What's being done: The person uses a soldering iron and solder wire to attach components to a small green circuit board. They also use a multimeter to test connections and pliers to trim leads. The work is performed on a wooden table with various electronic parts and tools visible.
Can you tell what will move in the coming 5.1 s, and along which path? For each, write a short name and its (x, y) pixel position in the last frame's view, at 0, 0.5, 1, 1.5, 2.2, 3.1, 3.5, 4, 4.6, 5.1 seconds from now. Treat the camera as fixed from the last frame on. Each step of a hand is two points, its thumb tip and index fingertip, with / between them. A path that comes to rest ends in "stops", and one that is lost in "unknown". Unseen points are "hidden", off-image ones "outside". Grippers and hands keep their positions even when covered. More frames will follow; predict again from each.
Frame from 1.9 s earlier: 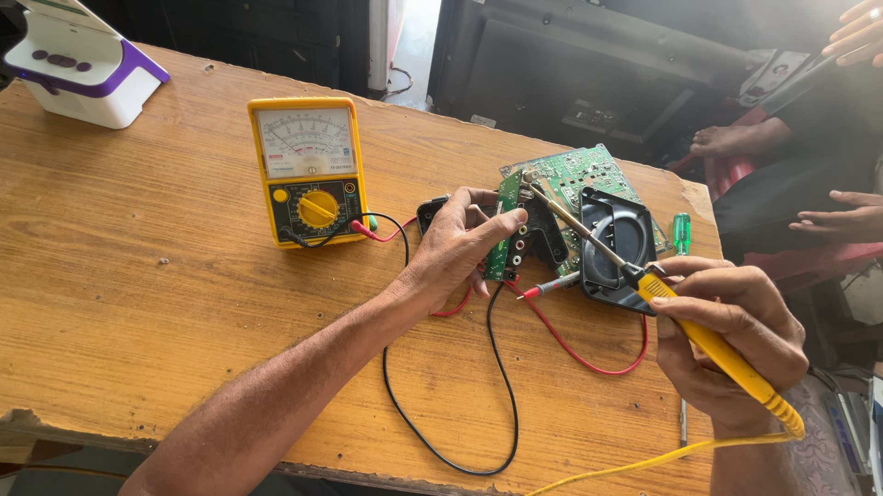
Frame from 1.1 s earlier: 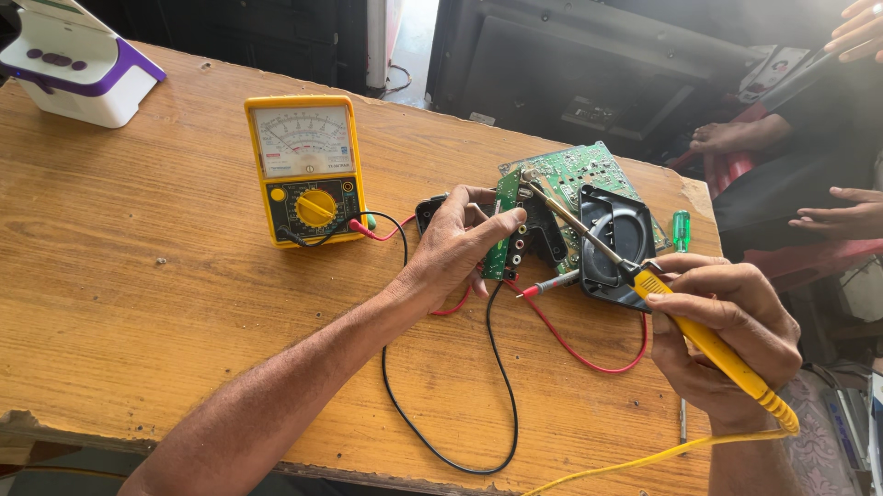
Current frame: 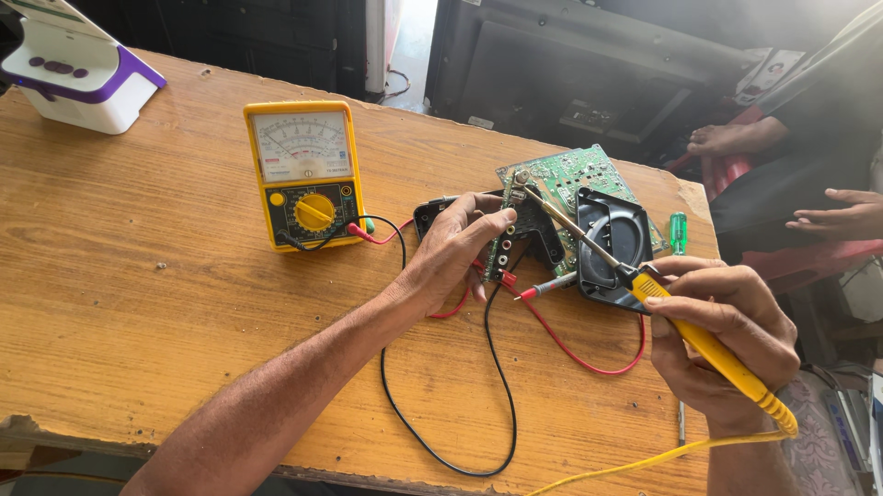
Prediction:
yellow soldering iron: (651, 292) (665, 271) (683, 274) (692, 288) (693, 317) (714, 346) (734, 345) (756, 369) (780, 383) (783, 385)
small green circuit board: (506, 227) (514, 213) (518, 216) (514, 218) (514, 225) (527, 229) (537, 222) (545, 239) (556, 245) (558, 248)
left hand: (507, 214)/(503, 206) (513, 199)/(519, 193) (512, 200)/(531, 217) (509, 208)/(536, 211) (504, 228)/(524, 200) (512, 254)/(534, 196) (521, 255)/(540, 191) (529, 275)/(550, 204) (537, 284)/(561, 212) (541, 285)/(564, 215)
right hand: (649, 301)/(655, 301) (661, 278)/(666, 278) (676, 283)/(689, 280) (698, 311)/(707, 307) (692, 333)/(704, 330) (718, 361)/(725, 360) (748, 374)/(753, 360) (774, 386)/(775, 375) (806, 405)/(802, 389) (810, 407)/(808, 395)

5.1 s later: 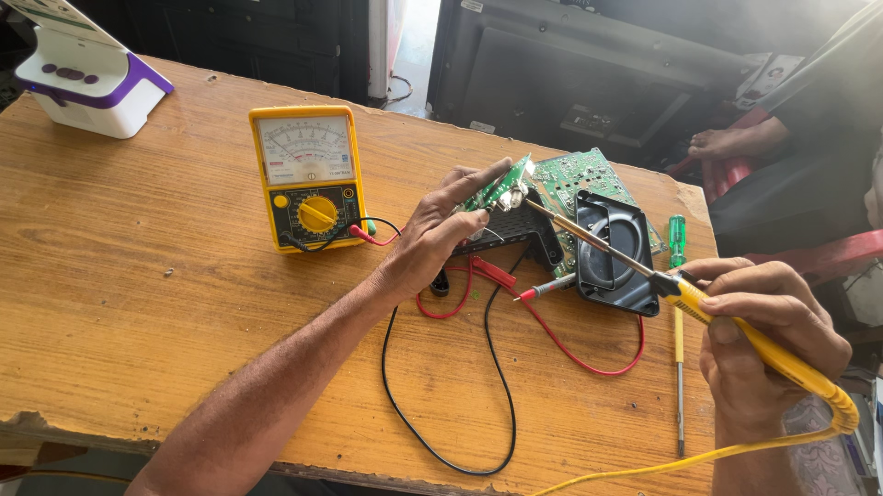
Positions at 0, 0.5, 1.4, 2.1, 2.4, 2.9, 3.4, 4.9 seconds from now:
yellow soldering iron: (690, 299) (644, 304) (720, 270) (702, 262) (699, 264) (687, 263) (680, 261) (658, 265)
small green circuit board: (499, 192) (463, 196) (469, 190) (464, 182) stops
left hand: (482, 224)/(506, 162) (440, 228)/(471, 168) (423, 202)/(483, 179) (421, 195)/(479, 168) (420, 199)/(479, 172) (422, 199)/(475, 171) (421, 200)/(473, 171) (431, 203)/(471, 174)
right hand: (710, 315)/(712, 308) (662, 316)/(666, 308) (780, 268)/(751, 266) (756, 255)/(737, 254) (754, 259)/(730, 254) (743, 260)/(722, 258) (726, 253)/(707, 252) (704, 260)/(689, 256)

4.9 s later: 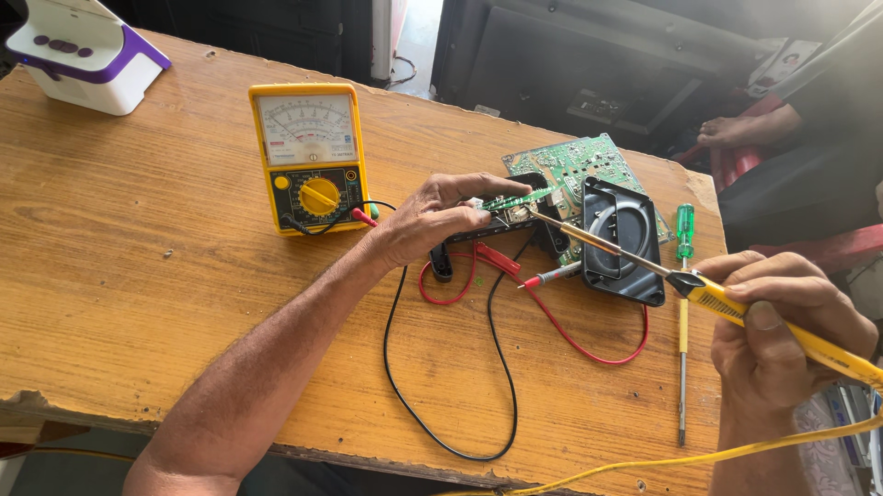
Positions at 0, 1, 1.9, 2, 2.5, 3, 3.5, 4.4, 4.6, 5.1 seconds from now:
yellow soldering iron: (709, 295) (681, 283) (673, 279) (678, 278) (676, 276) (673, 278) (673, 278) (663, 279) (677, 277) (664, 221)
small green circuit board: (512, 205) (510, 204) (509, 204) (509, 204) (509, 203) (511, 202) (513, 202) (513, 202) (510, 200) (524, 257)
left hand: (483, 222)/(521, 194) (483, 221)/(517, 193) (483, 222)/(515, 195) (482, 221)/(515, 194) (479, 221)/(514, 192) (481, 222)/(514, 192) (483, 219)/(514, 191) (484, 215)/(512, 192) (485, 203)/(511, 187) (513, 226)/(535, 249)
right hand: (757, 295)/(740, 288) (722, 283)/(708, 280) (709, 283)/(698, 279) (712, 279)/(699, 278) (711, 277)/(700, 275) (710, 281)/(700, 275) (709, 278)/(701, 274) (699, 284)/(689, 275) (715, 279)/(701, 280) (670, 239)/(676, 226)

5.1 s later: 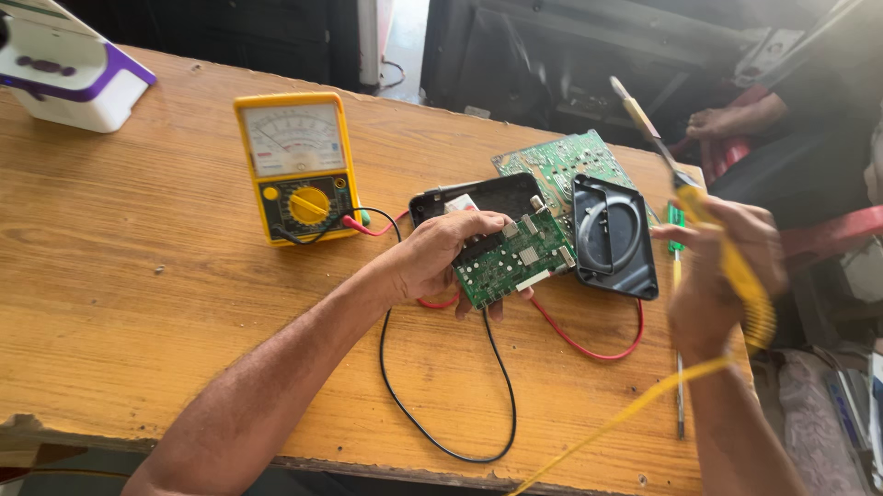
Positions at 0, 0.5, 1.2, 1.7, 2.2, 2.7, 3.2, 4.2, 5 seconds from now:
yellow soldering iron: (694, 203) (629, 216) (627, 223) (627, 221) (622, 217) (610, 213) (570, 219) (164, 399) outside
small green circuit board: (513, 258) (524, 266) (532, 321) (536, 337) (536, 339) (528, 348) (504, 301) outside outside
left hand: (497, 219)/(527, 247) (511, 227)/(537, 254) (545, 284)/(546, 304) (554, 302)/(554, 320) (551, 297)/(560, 318) (547, 300)/(548, 330) (505, 264)/(521, 282) (64, 453)/(93, 468) outside
right hand: (704, 225)/(711, 207) (610, 248)/(622, 219) (610, 252)/(617, 235) (605, 254)/(615, 236) (602, 249)/(612, 233) (597, 240)/(601, 228) (542, 260)/(562, 234) (212, 461)/(114, 446) outside

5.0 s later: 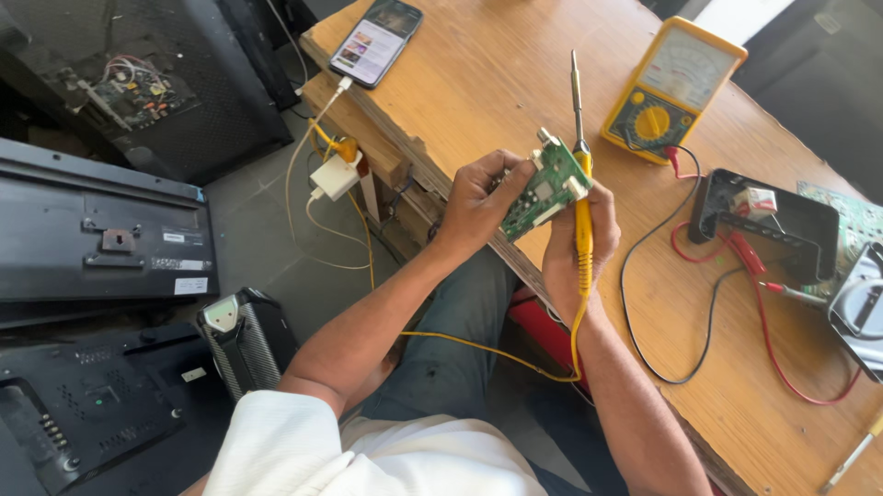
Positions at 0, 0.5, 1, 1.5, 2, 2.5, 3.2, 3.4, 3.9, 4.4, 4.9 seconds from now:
yellow soldering iron: (582, 165) (538, 75) (485, 5) outside outside outside (654, 66) (830, 131) outside outside outside
small green circuit board: (544, 190) (504, 73) (450, 5) outside outside outside (604, 68) (767, 130) outside (882, 251) (872, 258)
left hand: (526, 166)/(533, 176) (484, 48)/(491, 65) outside (479, 1)/outside (482, 7)/outside (491, 16)/outside (583, 68)/(582, 54) (732, 129)/(732, 131) outside (865, 241)/(850, 249) (856, 243)/(865, 247)
right hand: (566, 193)/(569, 180) (510, 94)/(530, 69) (456, 13)/outside outside outside outside (602, 94)/(637, 72) (747, 161)/(800, 150) outside (875, 278)/outside (873, 284)/outside

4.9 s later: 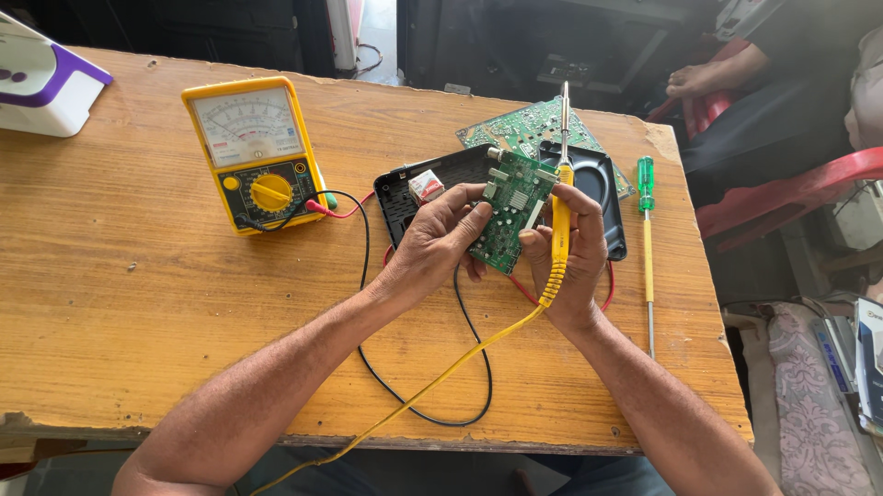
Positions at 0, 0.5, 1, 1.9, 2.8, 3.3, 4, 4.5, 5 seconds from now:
yellow soldering iron: (564, 176) (562, 175) (559, 174) (600, 164) (584, 175) (582, 180) stops
left hand: (486, 209)/(504, 197) (479, 202)/(503, 200) (481, 203)/(501, 200) (473, 194)/(495, 199) (483, 205)/(500, 194) (476, 204)/(498, 210) stops
right hand: (526, 238)/(556, 191) (538, 229)/(556, 190) (535, 225)/(553, 189) (585, 206)/(586, 181) (550, 208)/(564, 197) (543, 218)/(562, 205) (541, 213)/(559, 200) (534, 218)/(559, 203) (534, 216)/(556, 203)

